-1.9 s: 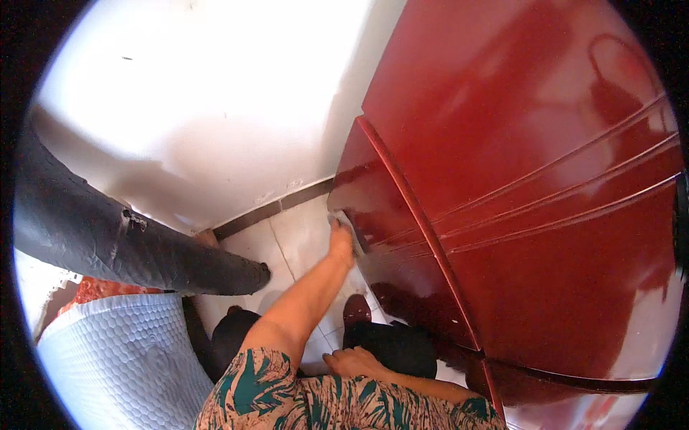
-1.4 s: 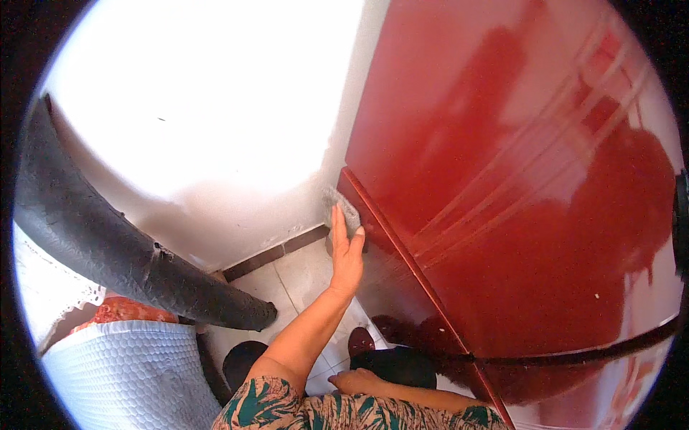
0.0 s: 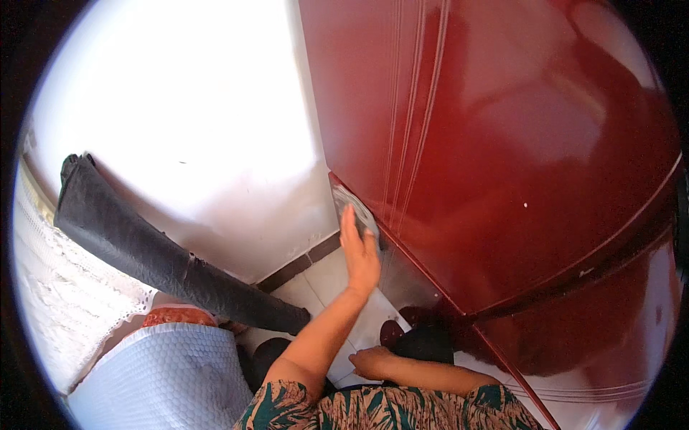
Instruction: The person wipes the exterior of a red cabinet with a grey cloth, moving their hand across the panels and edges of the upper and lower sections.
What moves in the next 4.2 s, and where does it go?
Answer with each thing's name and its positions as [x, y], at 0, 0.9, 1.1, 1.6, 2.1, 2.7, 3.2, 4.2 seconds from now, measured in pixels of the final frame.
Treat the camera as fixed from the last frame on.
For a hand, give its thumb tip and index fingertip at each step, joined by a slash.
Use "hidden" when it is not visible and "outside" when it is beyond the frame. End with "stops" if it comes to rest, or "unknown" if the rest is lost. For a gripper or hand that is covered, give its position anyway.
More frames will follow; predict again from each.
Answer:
grey cleaning cloth: [356, 217] [354, 254] [352, 255] [384, 281] [353, 178] [369, 157] [486, 172] [548, 154]
left hand: [368, 232]/[350, 207] [358, 255]/[355, 243] [355, 253]/[351, 243] [378, 272]/[374, 272] [351, 177]/[339, 160] [378, 155]/[342, 132] [504, 232]/[489, 143] [568, 241]/[586, 141]

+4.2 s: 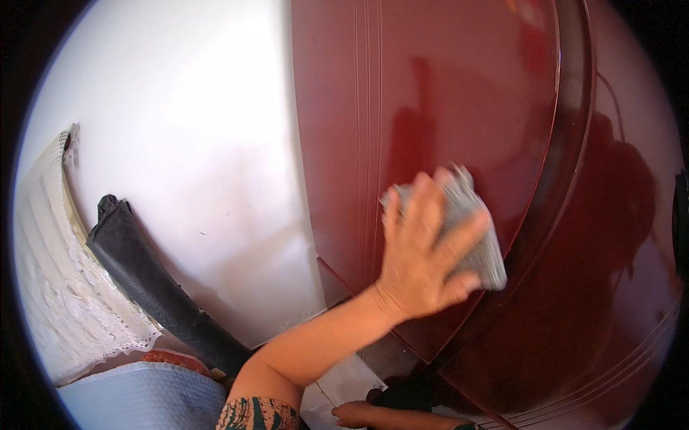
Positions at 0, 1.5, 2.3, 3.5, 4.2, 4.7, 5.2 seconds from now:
grey cleaning cloth: [452, 228] [315, 106] [337, 255] [338, 323] [383, 367] [389, 339] [382, 334]
left hand: [478, 282]/[482, 211] [317, 92]/[298, 84] [332, 247]/[317, 234] [326, 315]/[340, 314] [366, 348]/[385, 350] [388, 332]/[368, 322] [377, 327]/[360, 321]
right hand: [337, 425]/[340, 419] [335, 425]/[336, 421] [341, 429]/[343, 423] outside/[342, 426] outside/[345, 426] [330, 419]/[323, 405] [327, 419]/[321, 407]

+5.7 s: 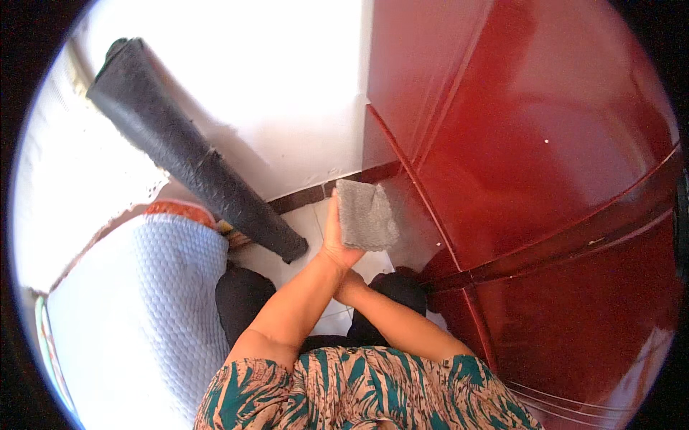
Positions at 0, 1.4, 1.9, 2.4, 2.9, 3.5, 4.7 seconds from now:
grey cleaning cloth: [365, 215] [429, 276] [404, 247] [404, 255] [390, 230] [390, 210] [368, 195]
left hand: [333, 190]/[370, 189] [280, 253]/[292, 251] [277, 261]/[288, 259] [281, 259]/[289, 255] [303, 236]/[306, 234] [307, 202]/[308, 200] [267, 217]/[268, 219]
right hand: [315, 286]/[318, 271] [431, 300]/[427, 277] [406, 275]/[401, 254] [404, 276]/[403, 262] [394, 255]/[391, 243] [394, 226]/[392, 219] [372, 208]/[371, 201]

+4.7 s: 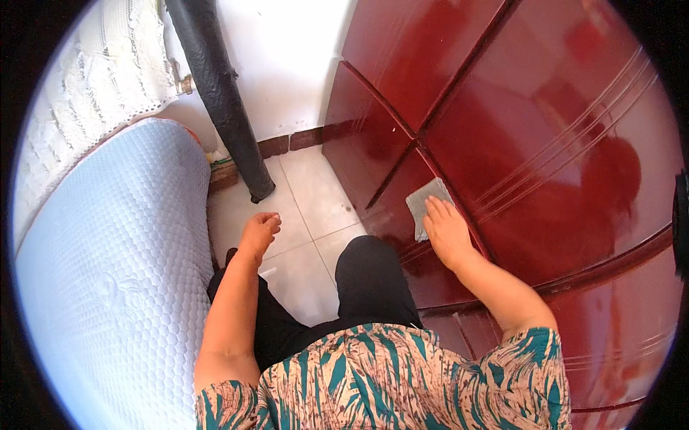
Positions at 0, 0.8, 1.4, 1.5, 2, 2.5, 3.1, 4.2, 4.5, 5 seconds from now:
grey cleaning cloth: [428, 207] [437, 246] [437, 248] [438, 247] [429, 240] [410, 211] [417, 201] [412, 219] [422, 249] [451, 264]
left hand: [278, 217]/[278, 217] [266, 227]/[267, 226] [266, 231]/[265, 231] [266, 231]/[265, 231] [268, 230]/[268, 228] [270, 232]/[269, 229] [288, 234]/[288, 230] [319, 244]/[316, 235] [324, 244]/[322, 235] [316, 232]/[313, 222]
right hand: [432, 226]/[430, 215] [437, 269]/[434, 256] [435, 273]/[433, 259] [435, 273]/[434, 258] [430, 269]/[429, 252] [410, 240]/[411, 223] [418, 227]/[417, 209] [416, 242]/[412, 225] [428, 271]/[423, 255] [453, 299]/[451, 272]

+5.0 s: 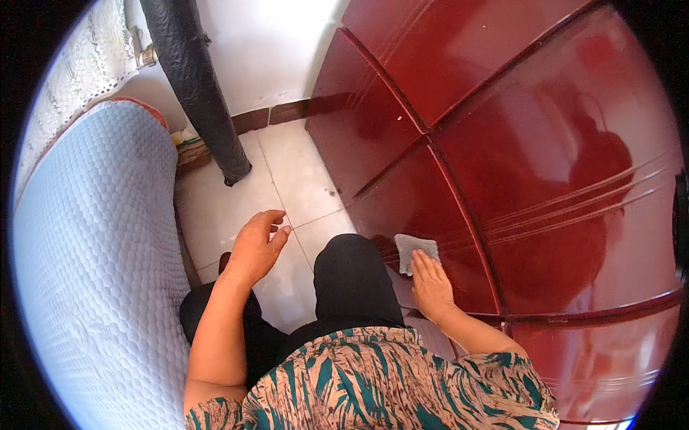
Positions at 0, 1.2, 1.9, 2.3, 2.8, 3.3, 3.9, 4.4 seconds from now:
grey cleaning cloth: [417, 254] [388, 251] [371, 189] [392, 255] [381, 255] [390, 259] [384, 263] [414, 287]
left hand: [288, 228]/[283, 215] [289, 256]/[283, 241] [287, 262]/[281, 244] [289, 260]/[283, 242] [264, 261]/[260, 246] [267, 259]/[263, 246] [262, 248]/[257, 234] [265, 243]/[262, 229]
right hand: [417, 286]/[416, 261] [392, 273]/[386, 255] [375, 214]/[371, 194] [399, 283]/[393, 265] [386, 281]/[382, 263] [397, 286]/[391, 267] [391, 289]/[382, 271] [425, 316]/[420, 297]

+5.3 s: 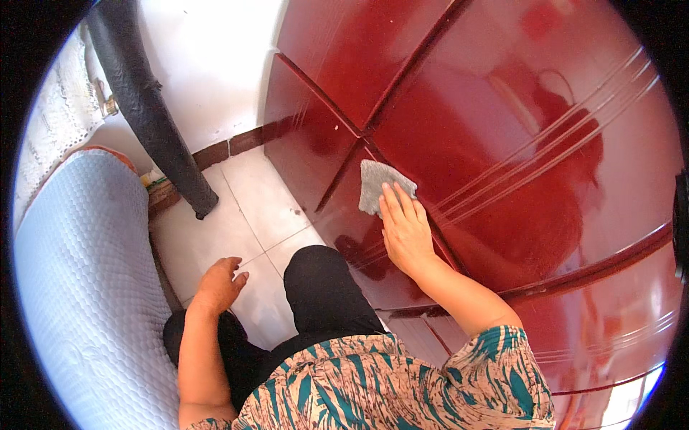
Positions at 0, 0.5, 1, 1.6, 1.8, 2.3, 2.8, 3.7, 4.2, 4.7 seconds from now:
grey cleaning cloth: [384, 187] [398, 220] [383, 256] [350, 254] [367, 283] [381, 261] [411, 260] [379, 300] [347, 254] [368, 300]
left hand: [244, 275]/[237, 262] [245, 277]/[238, 263] [243, 273]/[237, 259] [248, 287]/[240, 273] [258, 284]/[252, 271] [283, 264]/[278, 252] [283, 247]/[284, 233] [264, 242]/[266, 230] [246, 250]/[248, 243] [267, 259]/[266, 250]
right hand: [390, 226]/[387, 198] [410, 260]/[401, 231] [401, 284]/[389, 262] [358, 278]/[348, 261] [371, 309]/[361, 293] [384, 284]/[383, 273] [416, 286]/[415, 271] [388, 321]/[381, 304] [351, 278]/[347, 261] [380, 321]/[377, 309]

